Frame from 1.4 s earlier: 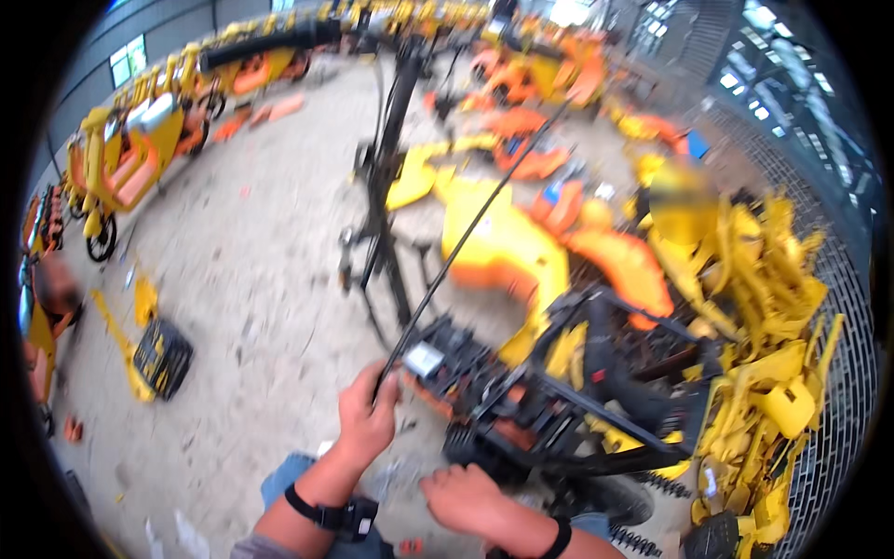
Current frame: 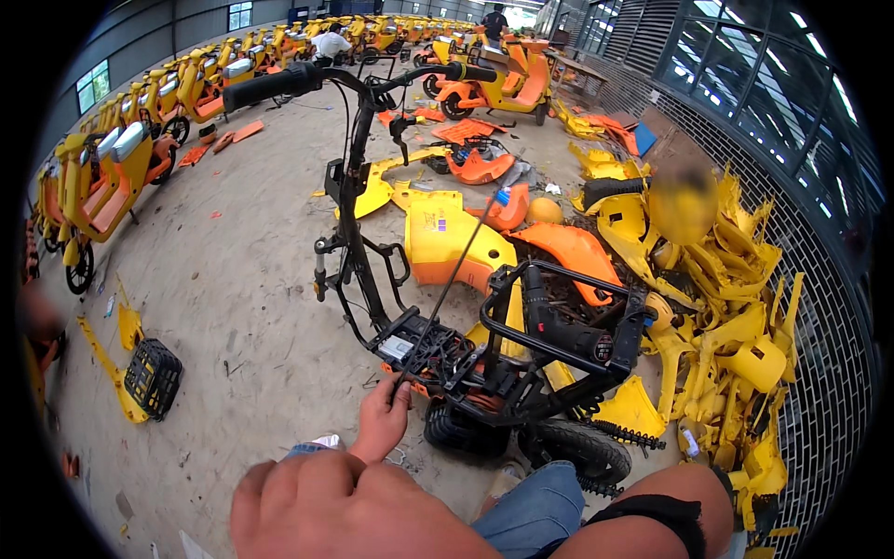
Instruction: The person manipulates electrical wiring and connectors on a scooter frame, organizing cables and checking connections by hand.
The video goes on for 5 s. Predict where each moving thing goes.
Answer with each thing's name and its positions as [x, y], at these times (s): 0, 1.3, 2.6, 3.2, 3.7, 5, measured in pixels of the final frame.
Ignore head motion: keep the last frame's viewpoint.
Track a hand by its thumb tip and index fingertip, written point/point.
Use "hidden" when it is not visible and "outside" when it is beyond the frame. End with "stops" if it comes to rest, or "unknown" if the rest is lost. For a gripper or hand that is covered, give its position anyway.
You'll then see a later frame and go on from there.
thin black brake cable: [444, 293] [429, 289] hidden [412, 290] [459, 382] [373, 323]
left hand: [409, 385]/[411, 381] [398, 390]/[401, 385] [360, 376]/[365, 369] [384, 380]/[384, 371] [366, 387]/[374, 378] [408, 372]/[379, 359]
right hand: outside/[258, 555] [463, 424]/[452, 411] [362, 548]/[364, 526] [671, 397]/[675, 391] [591, 417]/[591, 374] [464, 424]/[466, 417]

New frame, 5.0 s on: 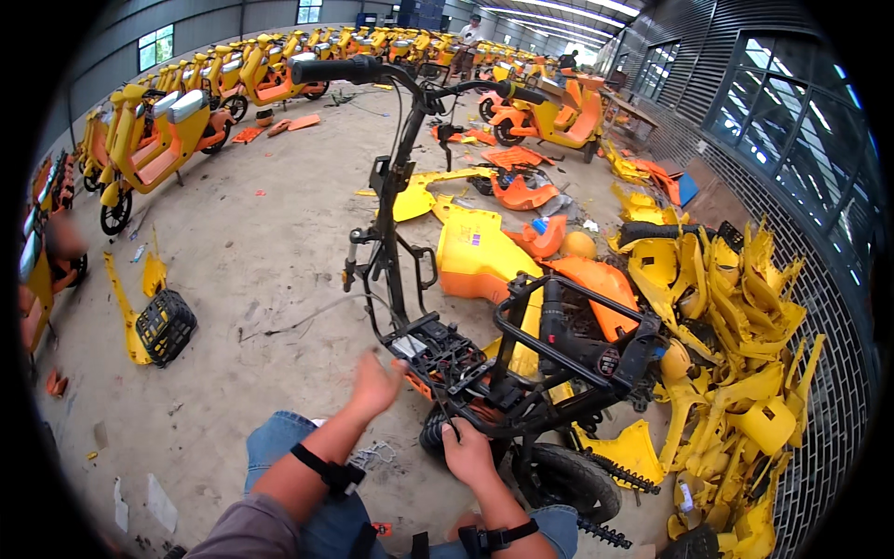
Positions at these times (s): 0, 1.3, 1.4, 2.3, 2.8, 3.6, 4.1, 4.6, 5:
thin black brake cable: [384, 310] [374, 301] [375, 301] [378, 307] [378, 307] [387, 308] [370, 307] [376, 266] [471, 275]
left hand: [406, 366]/[381, 348] [418, 360]/[428, 364] [419, 362]/[429, 367] [425, 369]/[435, 373] [426, 367]/[436, 374] [423, 363]/[434, 368] [416, 357]/[426, 363] [438, 354]/[444, 363] [481, 421]/[479, 414]
right hand: [449, 428]/[452, 423] [425, 444]/[439, 463] [424, 447]/[442, 463] [429, 463]/[447, 474] [425, 462]/[444, 472] [428, 462]/[448, 472] [439, 463]/[454, 462] [471, 420]/[478, 415] [492, 416]/[504, 398]

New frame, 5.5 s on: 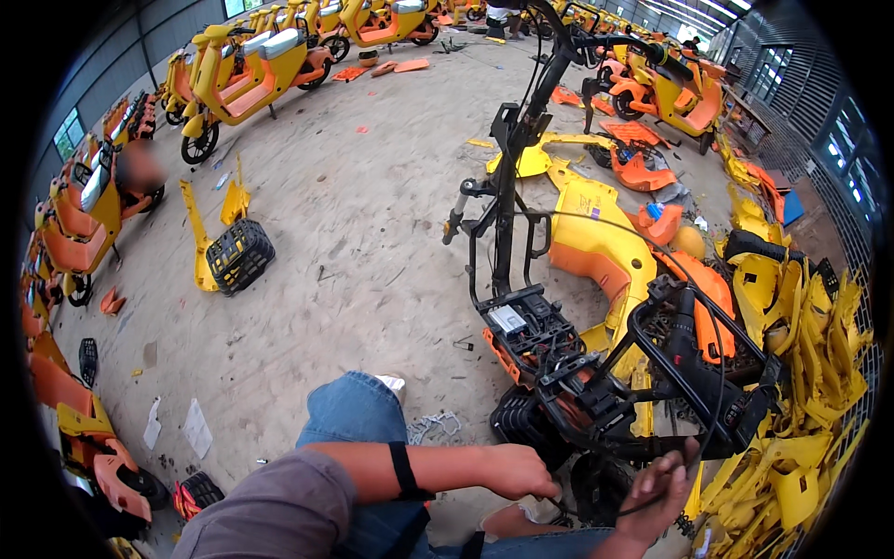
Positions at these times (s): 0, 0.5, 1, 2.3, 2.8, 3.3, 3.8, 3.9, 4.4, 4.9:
thin black brake cable: [705, 307] [761, 374] [790, 356] [711, 369] [704, 434] [745, 451] [729, 360] [737, 364] [507, 351] [446, 233]
left hand: [529, 491]/[537, 488] [531, 464]/[541, 463] [536, 452]/[554, 448] [509, 451]/[518, 444] [481, 300]/[447, 245] [513, 344]/[509, 347] [544, 460]/[553, 459] [541, 470]/[545, 472] [551, 434]/[555, 440] [525, 371]/[538, 382]
right hand: [681, 466]/[687, 437] [697, 494]/[694, 469] [656, 526]/[668, 485] [653, 487]/[654, 460] [693, 509]/[700, 495] [732, 509]/[726, 499] [700, 475]/[689, 454] [708, 471]/[699, 449] [661, 465]/[647, 418] [502, 447]/[515, 430]

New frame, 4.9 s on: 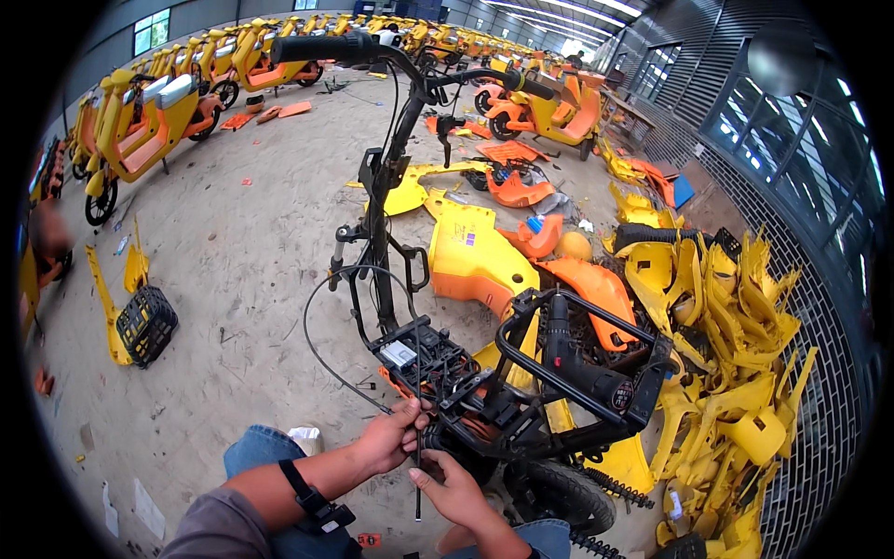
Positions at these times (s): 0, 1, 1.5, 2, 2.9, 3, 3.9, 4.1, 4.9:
thin black brake cable: [319, 286] [414, 270] [419, 255] [452, 249] [379, 205] [395, 184] [585, 210] [579, 209] [542, 193]
left hand: [414, 401]/[429, 408] [410, 405]/[425, 414] [379, 385]/[399, 390] [420, 421]/[430, 435] [416, 420]/[420, 410] [414, 416]/[417, 405] [443, 466]/[443, 454] [446, 474]/[448, 455] [451, 476]/[453, 463]
right hand: [413, 472]/[423, 455] [466, 451]/[465, 446] [482, 447]/[488, 424] [486, 443]/[497, 417] [464, 450]/[466, 434] [468, 450]/[468, 437] [474, 452]/[476, 442] [469, 454]/[472, 445] [460, 462]/[466, 451]

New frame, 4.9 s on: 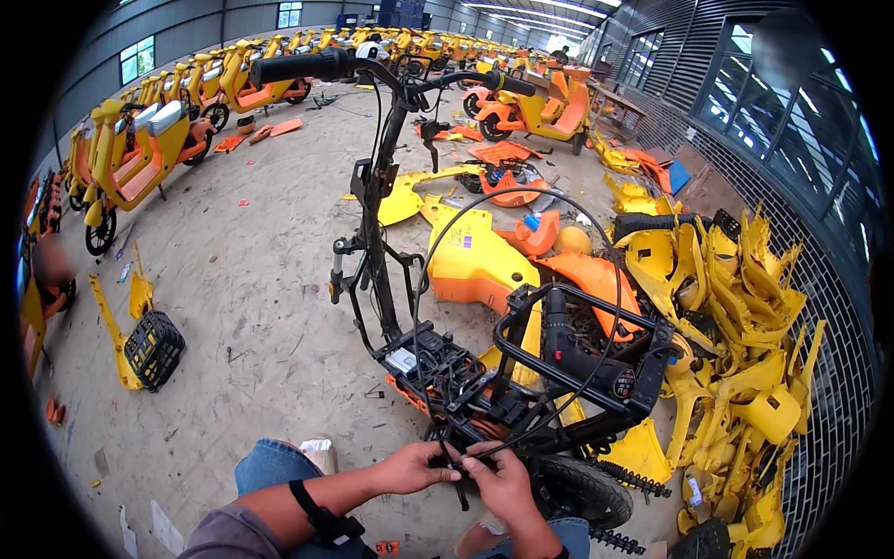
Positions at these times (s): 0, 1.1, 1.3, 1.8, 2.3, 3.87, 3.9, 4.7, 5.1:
thin black brake cable: [528, 189] [502, 190] [522, 180] [515, 170] [483, 156] [309, 160] [322, 158] [370, 162] [378, 191]
left hand: [459, 477]/[461, 464] [460, 473]/[462, 466] [460, 470]/[463, 464] [458, 468]/[461, 464] [449, 450]/[452, 444] [406, 391]/[414, 394] [406, 392]/[413, 394] [403, 392]/[411, 394] [402, 384]/[410, 387]
right hand: [467, 462]/[472, 451] [468, 460]/[474, 448] [469, 459]/[474, 448] [466, 459]/[471, 450] [453, 459]/[460, 445] [452, 450]/[457, 435] stops

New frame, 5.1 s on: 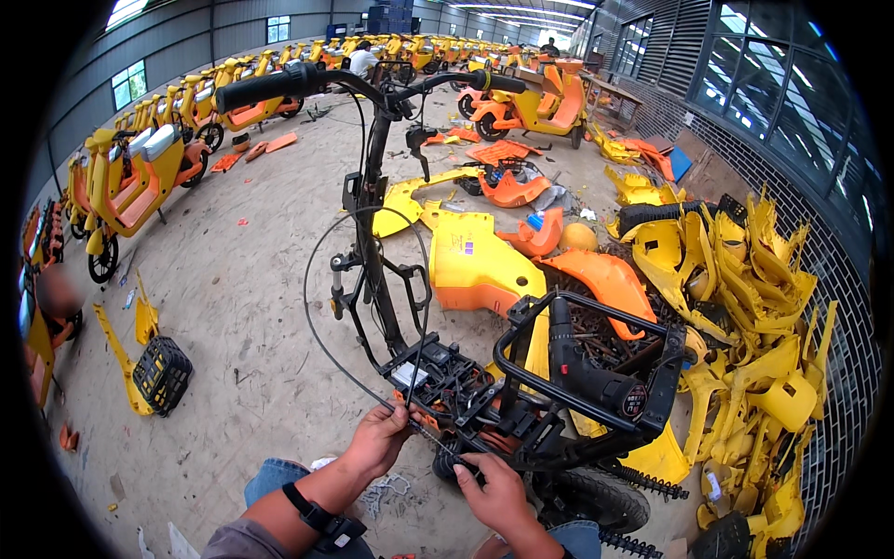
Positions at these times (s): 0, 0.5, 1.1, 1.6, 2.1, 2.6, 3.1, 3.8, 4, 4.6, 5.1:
thin black brake cable: [363, 208] [399, 258] [414, 260] [429, 319] [418, 326] [414, 311] [421, 308] [424, 330] stops
left hand: [402, 406]/[411, 409] [415, 417]/[425, 422] [425, 409]/[435, 414] [436, 410]/[446, 415] [437, 405]/[448, 410] [434, 414]/[446, 420] [429, 416]/[439, 423] [431, 429]/[443, 434] [430, 432]/[442, 437] [428, 435]/[440, 442] [431, 439]/[439, 445]
right hand: [457, 469]/[465, 457] [457, 464]/[465, 454] [448, 452]/[456, 442] [457, 441]/[464, 434] [456, 439]/[465, 434] [446, 451]/[457, 444] [443, 450]/[454, 445] [439, 455]/[452, 448] [436, 457]/[452, 451] stops

